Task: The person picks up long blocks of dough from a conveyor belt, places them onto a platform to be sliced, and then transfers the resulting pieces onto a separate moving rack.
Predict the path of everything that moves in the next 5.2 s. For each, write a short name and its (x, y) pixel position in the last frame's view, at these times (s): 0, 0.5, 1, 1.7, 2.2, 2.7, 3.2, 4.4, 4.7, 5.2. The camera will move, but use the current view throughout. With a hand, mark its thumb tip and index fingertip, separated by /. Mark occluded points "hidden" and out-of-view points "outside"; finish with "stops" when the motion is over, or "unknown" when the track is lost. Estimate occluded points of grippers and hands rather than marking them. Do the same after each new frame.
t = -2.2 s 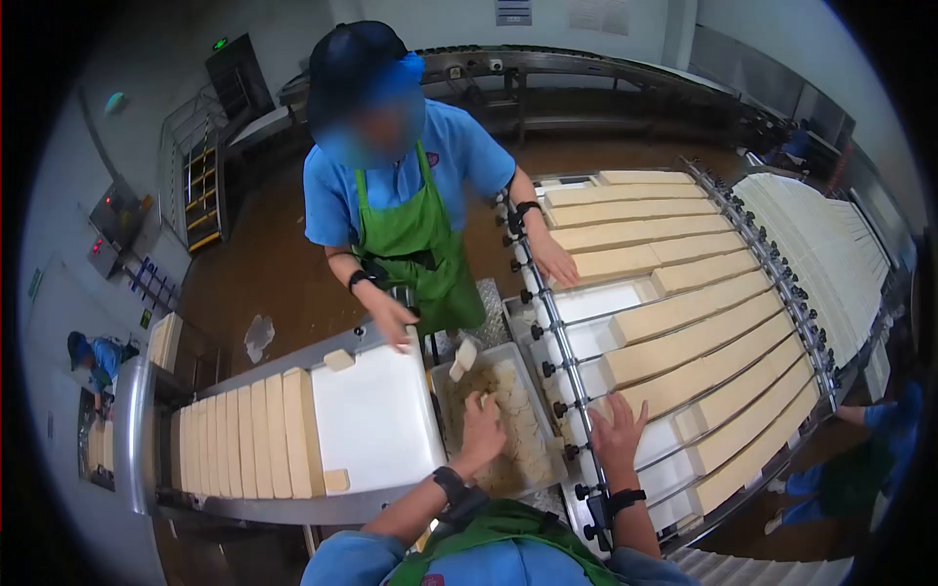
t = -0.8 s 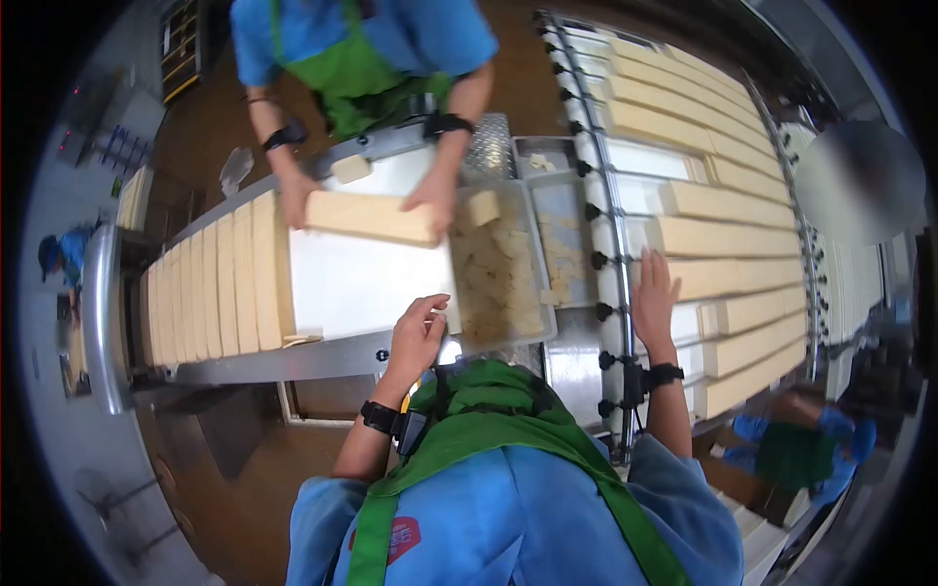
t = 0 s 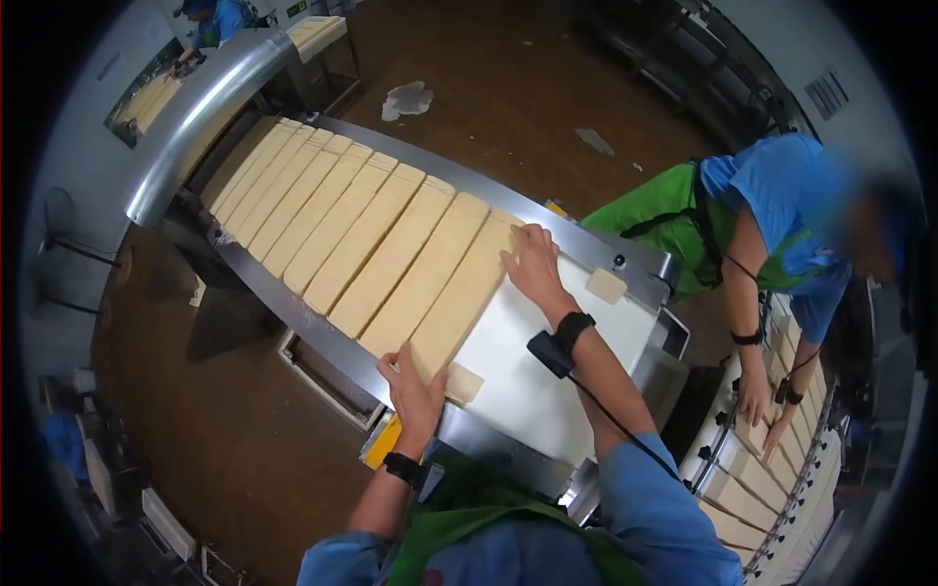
long dough block: (466, 297) (453, 285) (505, 311) (640, 422) (710, 564) (704, 568) (704, 565) (704, 566) (701, 565) (708, 569)
left hand: (443, 374)/(405, 344) (446, 370)/(407, 338) (467, 375)/(442, 340) (533, 397)/(541, 358) (660, 556)/(690, 533) (675, 557)/(692, 540) (678, 551)/(693, 534) (680, 556)/(693, 540) stops
right hand: (504, 256)/(513, 230) (490, 237)/(504, 220) (542, 273)/(564, 263) (646, 400)/(662, 401) (714, 553)/(710, 553) (706, 539)/(700, 547) (711, 544)/(713, 551) (710, 542)/(714, 550) (712, 544)/(709, 548) (710, 556)/(715, 560)

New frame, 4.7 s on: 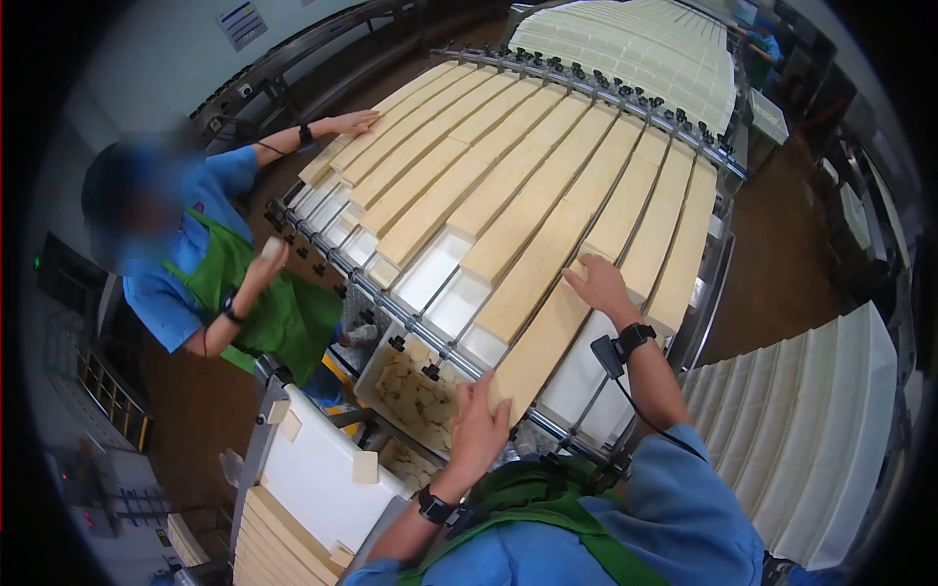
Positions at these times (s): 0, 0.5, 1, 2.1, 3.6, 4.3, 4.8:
long dough block: (539, 349) (550, 333) (550, 319) hidden (557, 308) stops
long dough block: hidden hidden hidden (281, 537) (289, 503) (335, 462) (556, 401)
left hand: (505, 401)/(489, 373) (515, 386)/(503, 358) (498, 393)/(502, 348) (323, 570)/(311, 582) (314, 539)/(290, 538) (330, 511)/(299, 501) (525, 469)/(497, 423)
right hand: (564, 273)/(583, 263) (578, 279)/(592, 262) (522, 387)/(518, 347) (358, 406)/(338, 385) (285, 456)/(283, 432) (338, 433)/(344, 405) (617, 314)/(622, 304)

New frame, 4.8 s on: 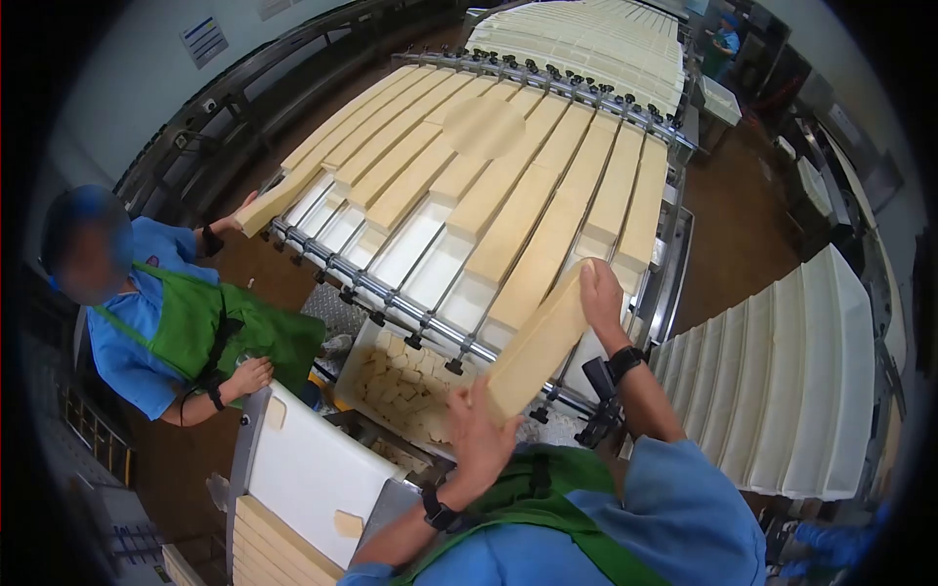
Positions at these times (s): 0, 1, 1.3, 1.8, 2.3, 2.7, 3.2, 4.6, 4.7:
long dough block: (538, 343) (568, 292) (575, 283) (579, 261) hidden hidden hidden (582, 276) (582, 276)
long dough block: (290, 542) (290, 542) (290, 542) (290, 542) (302, 515) (314, 510) (317, 493) (562, 350) (581, 359)
left hand: (518, 420)/(485, 374) (547, 358)/(525, 324) (541, 357)/(523, 319) (324, 513)/(298, 517) (333, 560)/(317, 576) (334, 559)/(315, 575) (329, 546)/(307, 558) (528, 434)/(503, 383) (560, 439)/(537, 389)
right hand: (585, 267)/(588, 259) (555, 340)/(552, 300) (546, 353)/(542, 314) (538, 353)/(540, 303) (262, 500)/(246, 494) (253, 507)/(242, 496) (257, 483)/(251, 466) (618, 281)/(626, 275) (628, 281)/(628, 281)

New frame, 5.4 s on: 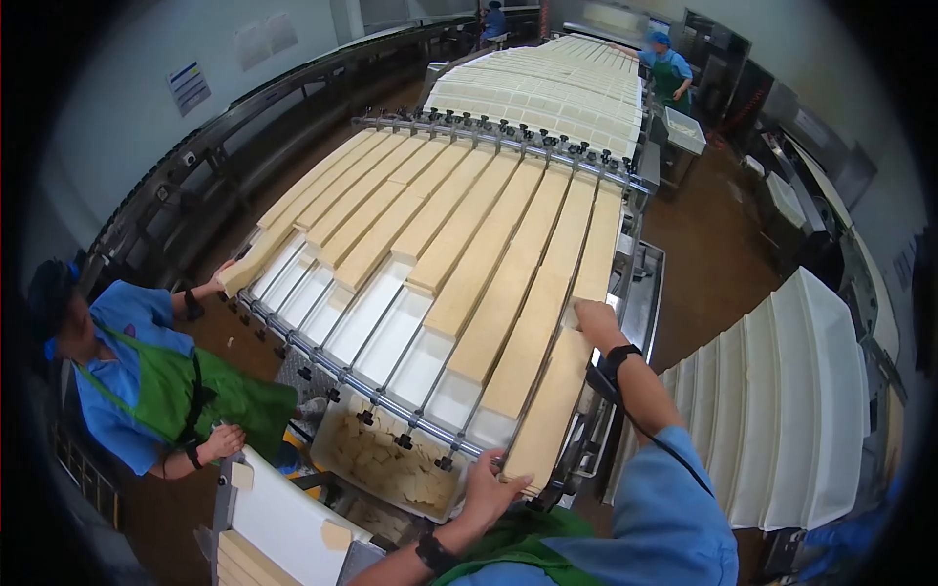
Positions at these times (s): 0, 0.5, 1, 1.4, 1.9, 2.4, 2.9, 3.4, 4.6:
long dough block: (550, 410) (563, 377) (550, 380) (540, 368) hidden hidden hidden hidden hidden
long dough block: (256, 561) (256, 561) (256, 561) (256, 561) (286, 552) (297, 544) (302, 521) (305, 497) (377, 302)
left hand: (531, 478)/(506, 456) (536, 448)/(513, 420) (460, 450)/(436, 426) (321, 523)/(297, 514) outside outside (312, 581)/outside (313, 545)/(282, 547) (332, 352)/(308, 332)
right hand: (581, 326)/(583, 318) (593, 350)/(597, 341) (536, 449)/(529, 410) (531, 437)/(530, 391) (290, 499)/(272, 487) (235, 541)/(224, 528) (246, 503)/(240, 481) (266, 466)/(260, 437) (336, 354)/(331, 321)

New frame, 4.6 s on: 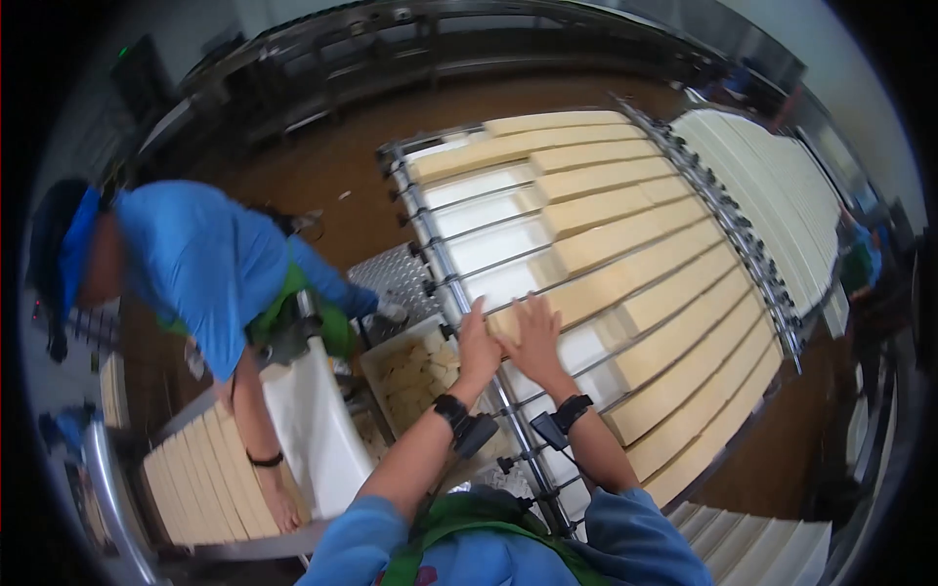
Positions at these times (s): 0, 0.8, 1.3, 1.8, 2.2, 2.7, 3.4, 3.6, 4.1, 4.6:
long dough block: (557, 306) hidden hidden hidden hidden (577, 301) (577, 301) (577, 301) (577, 301) hidden
long dough block: (252, 469) (262, 457) (277, 454) (304, 444) (308, 443) (495, 382) (548, 358) (567, 350) (582, 342) hidden
long dough block: (214, 478) (214, 478) (214, 478) (214, 478) (214, 478) (214, 478) (214, 478) (214, 478) (214, 478) (248, 467)
small dough offcut: hidden hidden hidden hidden hidden hidden hidden (502, 371) (428, 399) hidden
left hand: (492, 332)/(481, 297) (281, 522)/(256, 522) (286, 516)/(259, 517) (293, 504)/(260, 497) (301, 499)/(269, 482) (430, 436)/(416, 398) (513, 393)/(488, 349) (512, 379)/(487, 345) (433, 412)/(407, 375) (275, 523)/(253, 532)
right hand: (495, 338)/(511, 301) (280, 432)/(266, 419) (235, 425)/(230, 404) (271, 405)/(281, 383) (296, 411)/(308, 390) (562, 344)/(582, 333) (598, 320)/(624, 311) (582, 338)/(608, 321) (518, 382)/(523, 350) (264, 430)/(250, 411)

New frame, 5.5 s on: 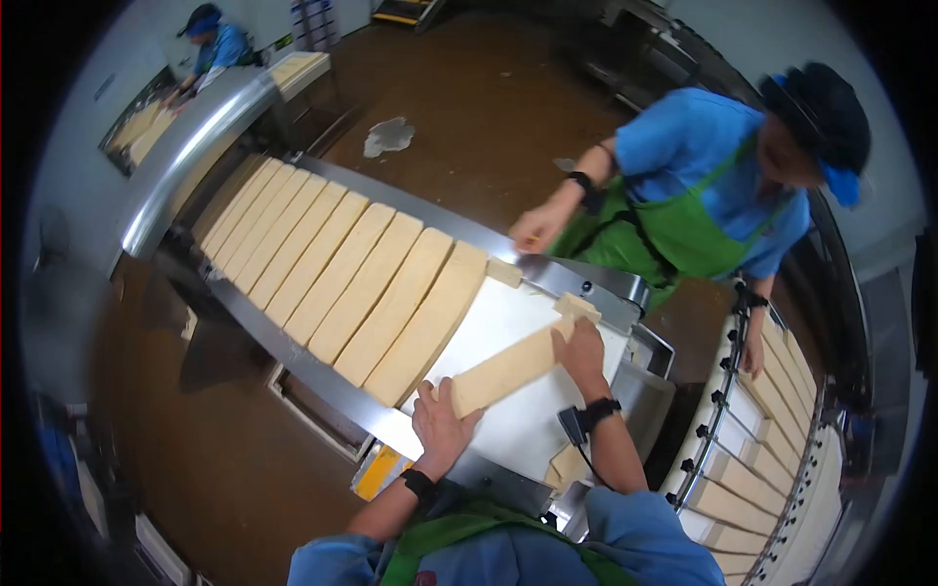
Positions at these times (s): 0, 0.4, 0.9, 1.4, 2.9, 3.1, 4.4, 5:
long dough block: (509, 369) (531, 389) (678, 498) (688, 525) (709, 531) stops
left hand: (475, 412)/(442, 379) (494, 428)/(482, 385) (655, 505)/(687, 480) (693, 539)/(711, 521) (562, 465)/(572, 455) (539, 451)/(541, 439) (557, 489)/(563, 476) (567, 487)/(571, 474)
right hand: (553, 331)/(574, 321) (593, 381)/(610, 380) (724, 518)/(733, 522) (713, 529)/(722, 535) (672, 527)/(685, 525) (683, 527)/(691, 523) (684, 524)/(688, 516) (684, 522)/(685, 518)

